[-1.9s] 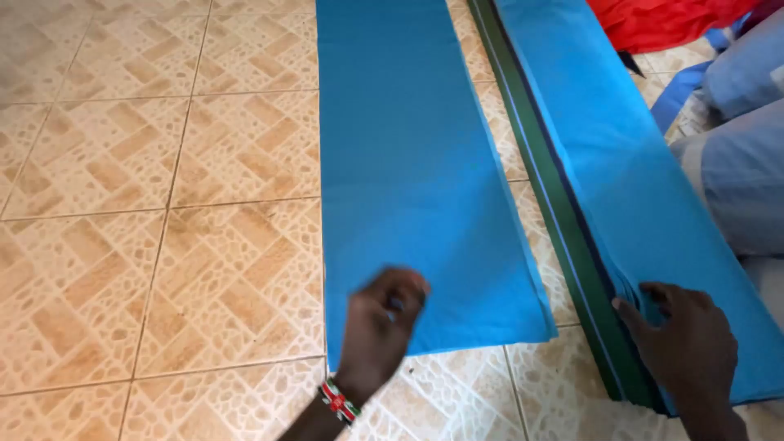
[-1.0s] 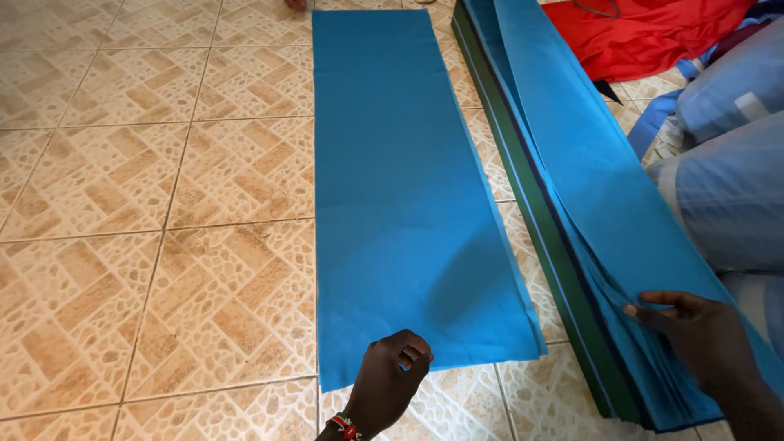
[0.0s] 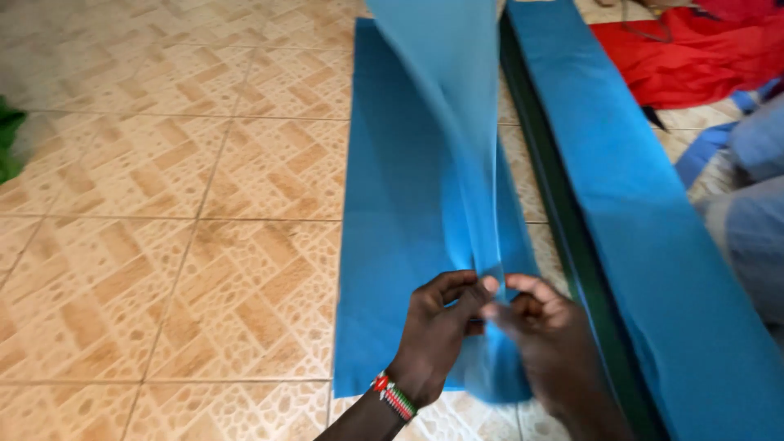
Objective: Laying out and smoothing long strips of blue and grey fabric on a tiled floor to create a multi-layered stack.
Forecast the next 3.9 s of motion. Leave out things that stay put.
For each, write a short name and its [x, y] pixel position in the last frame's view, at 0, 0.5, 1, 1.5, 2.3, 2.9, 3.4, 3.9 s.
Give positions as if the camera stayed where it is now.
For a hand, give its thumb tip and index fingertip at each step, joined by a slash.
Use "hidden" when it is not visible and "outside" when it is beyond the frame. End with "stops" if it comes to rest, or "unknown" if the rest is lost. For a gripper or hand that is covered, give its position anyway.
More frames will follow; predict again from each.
blue fabric strip: [459, 129] [418, 184] [427, 196] stops
left hand: [493, 281]/[487, 278] [364, 310]/[350, 323] [342, 334]/[352, 335] [346, 345]/[347, 353] [341, 362]/[337, 373] [330, 373]/[333, 374] [336, 358]/[326, 366] [368, 339]/[367, 347]
right hand: [490, 307]/[503, 282] [517, 302]/[517, 317] [556, 328]/[553, 348] [555, 343]/[555, 356] [559, 356]/[560, 369] [561, 359]/[561, 366] [585, 325]/[578, 342] [642, 342]/[661, 349]

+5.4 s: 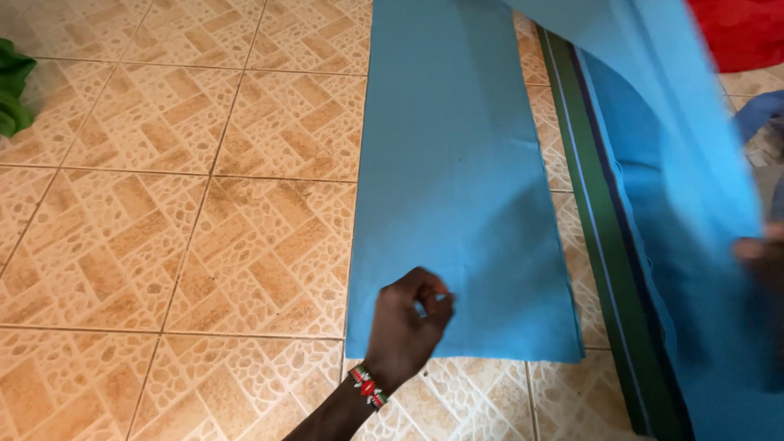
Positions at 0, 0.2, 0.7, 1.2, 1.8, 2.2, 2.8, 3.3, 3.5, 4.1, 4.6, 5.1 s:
blue fabric strip: [668, 98] [563, 125] [512, 134] [484, 110] [452, 151] [473, 159] [467, 161] [461, 162] [460, 163] [453, 164] stops
left hand: [452, 298]/[445, 300] [532, 250]/[514, 246] [429, 261]/[401, 238] [445, 220]/[443, 208] [368, 283]/[363, 293] [374, 305]/[363, 332] [364, 319]/[360, 336] [352, 324]/[360, 331] [354, 323]/[359, 329] [356, 318]/[356, 326] stops
right hand: [734, 277]/[721, 223] [581, 260]/[593, 241] [609, 227]/[623, 242] [552, 235]/[539, 211] [579, 286]/[566, 282] [608, 301]/[605, 326] [599, 320]/[596, 345] [598, 320]/[601, 334] [594, 317]/[598, 336] [588, 315]/[594, 330] [583, 318]/[589, 331] [583, 327]/[587, 339]

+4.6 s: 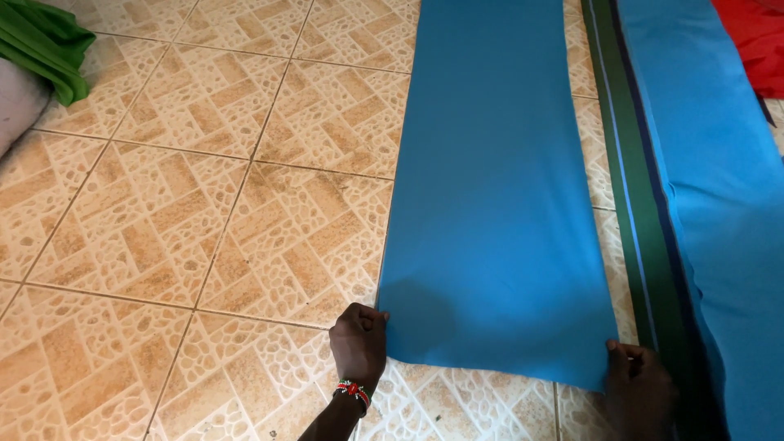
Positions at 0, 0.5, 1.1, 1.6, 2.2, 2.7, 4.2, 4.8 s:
blue fabric strip: [718, 165] [718, 165] [718, 165] [718, 165] [746, 192] [747, 195] [520, 106] [499, 135]
left hand: [382, 314]/[381, 324] [383, 315]/[377, 325] [373, 323]/[373, 331] [370, 327]/[378, 316] [370, 330]/[375, 319] [372, 328]/[376, 321] [517, 258]/[499, 265] [469, 293]/[450, 297]
right hand: [615, 341]/[620, 355] [614, 350]/[616, 363] [613, 359]/[613, 370] [682, 341]/[709, 334] [747, 379]/[758, 377] [760, 390]/[762, 411] [505, 318]/[524, 325] [546, 295]/[543, 289]

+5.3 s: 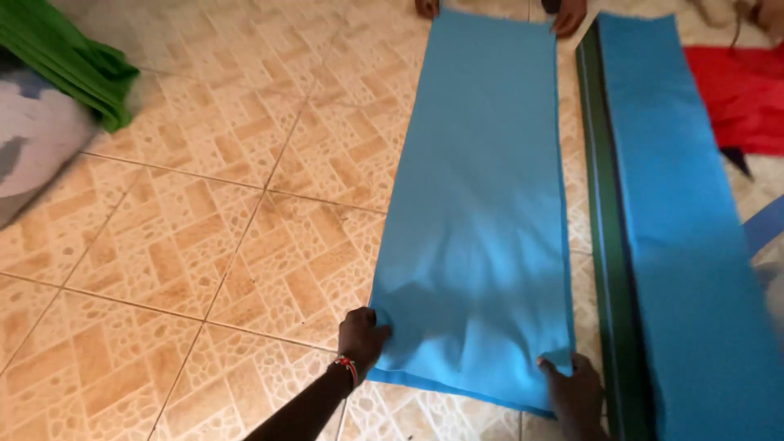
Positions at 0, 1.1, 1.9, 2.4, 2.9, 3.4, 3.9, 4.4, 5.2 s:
blue fabric strip: [680, 208] [680, 208] [680, 208] [680, 208] [680, 208] [695, 234] [686, 226] [606, 177] [542, 168]
left hand: [382, 333]/[369, 329] [366, 339]/[366, 343] [357, 355]/[360, 363] [347, 363]/[354, 362] [354, 365]/[356, 365] [362, 364]/[367, 366] [367, 363]/[375, 362] [551, 357]/[536, 327] [548, 290]/[547, 266]
right hand: [538, 358]/[565, 356] [572, 385]/[572, 391] [572, 393]/[574, 400] [576, 409]/[574, 402] outside outside outside [632, 398]/[644, 359] [548, 386]/[530, 390]

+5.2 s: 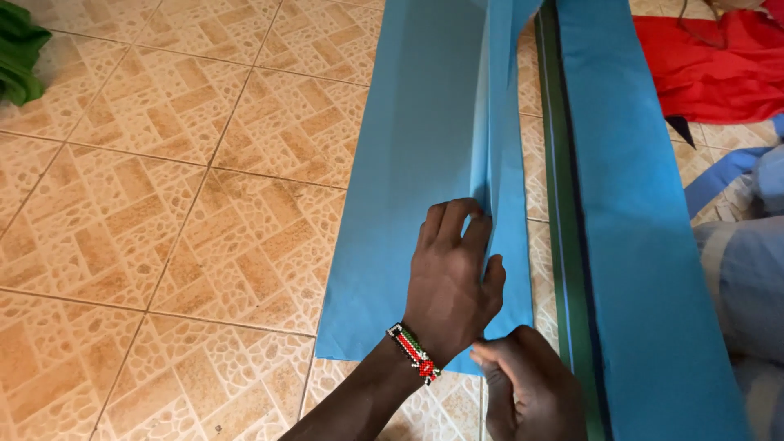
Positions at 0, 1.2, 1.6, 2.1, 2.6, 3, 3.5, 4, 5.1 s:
blue fabric strip: [492, 141] [480, 157] [438, 169] [430, 168] [439, 166] [458, 174] [437, 175] [435, 176] [431, 180]
left hand: [491, 259]/[490, 235] [432, 291]/[410, 316] [382, 311]/[371, 315] [400, 310]/[385, 324] [381, 302]/[356, 325] [362, 320]/[352, 333] [333, 327]/[334, 339] [333, 328]/[333, 340] [318, 332]/[320, 344]
right hand: [491, 353]/[473, 358] [589, 261]/[577, 252] [538, 335]/[527, 339] [518, 279]/[517, 284] [549, 312]/[548, 321] [588, 314]/[595, 358] [562, 337]/[567, 343] [559, 342]/[563, 351] [540, 358]/[545, 360]

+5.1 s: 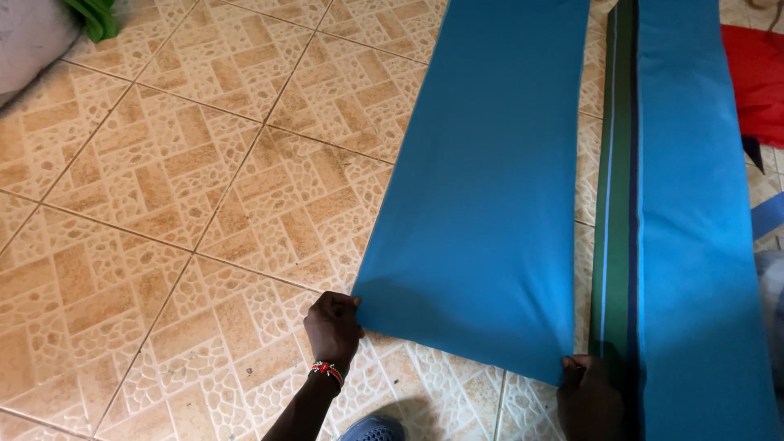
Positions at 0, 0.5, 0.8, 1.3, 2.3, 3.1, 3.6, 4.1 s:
blue fabric strip: [693, 190] [693, 190] [693, 190] [693, 190] [693, 190] [726, 230] [727, 235] [734, 225]
left hand: [354, 298]/[355, 310] [353, 305]/[351, 316] [363, 310]/[347, 326] [450, 242]/[438, 198] [480, 293]/[466, 244] [482, 411]/[472, 358] [488, 405]/[484, 364] [603, 401]/[594, 364]
right hand: [569, 360]/[572, 363] [561, 372]/[562, 370] [525, 338]/[533, 317] [512, 350]/[516, 319] [531, 357]/[545, 322] [654, 422]/outside [704, 432]/outside [756, 425]/outside

